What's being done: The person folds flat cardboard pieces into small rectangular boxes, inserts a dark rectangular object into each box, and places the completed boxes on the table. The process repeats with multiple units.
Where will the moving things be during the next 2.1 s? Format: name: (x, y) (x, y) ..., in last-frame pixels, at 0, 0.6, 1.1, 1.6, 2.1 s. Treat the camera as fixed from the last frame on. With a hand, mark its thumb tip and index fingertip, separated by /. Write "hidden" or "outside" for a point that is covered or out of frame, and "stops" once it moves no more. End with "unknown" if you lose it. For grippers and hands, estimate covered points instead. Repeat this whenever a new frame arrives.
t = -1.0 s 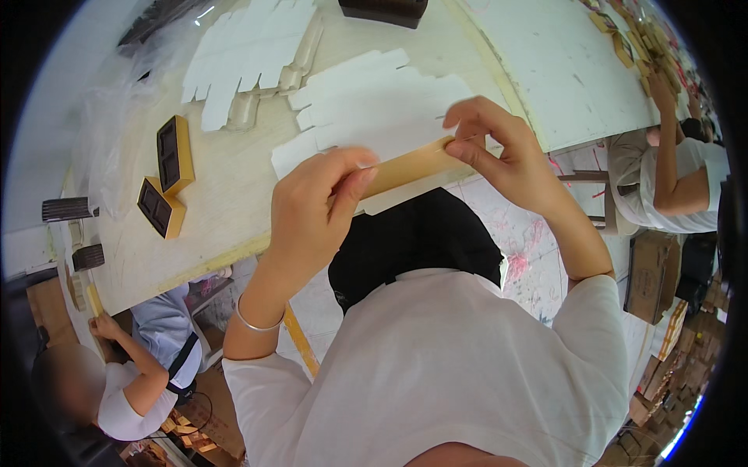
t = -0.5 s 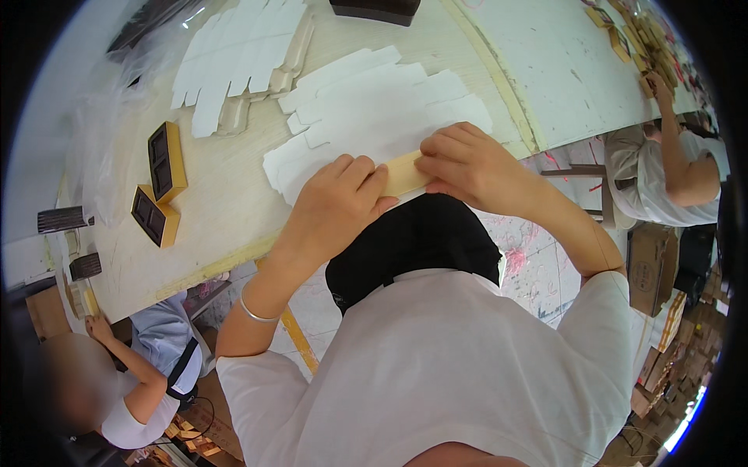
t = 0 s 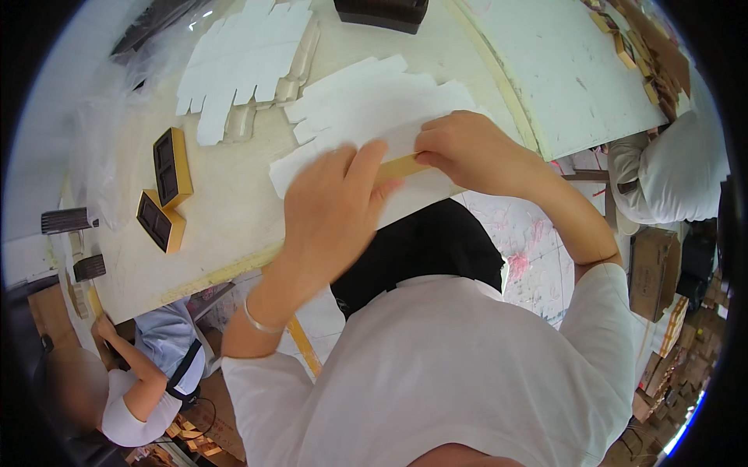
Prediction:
gold and white cardboard box blank: (402, 170) (398, 173) (388, 166) (387, 192) (391, 174)
left hand: (394, 182)/(377, 155) (368, 143)/(373, 126) (370, 141)/(377, 124) (374, 170)/(389, 151) (362, 166)/(373, 121)
right hand: (427, 153)/(430, 154) (451, 230)/(445, 214) (405, 216)/(403, 200) (412, 228)/(407, 218) (412, 232)/(405, 220)

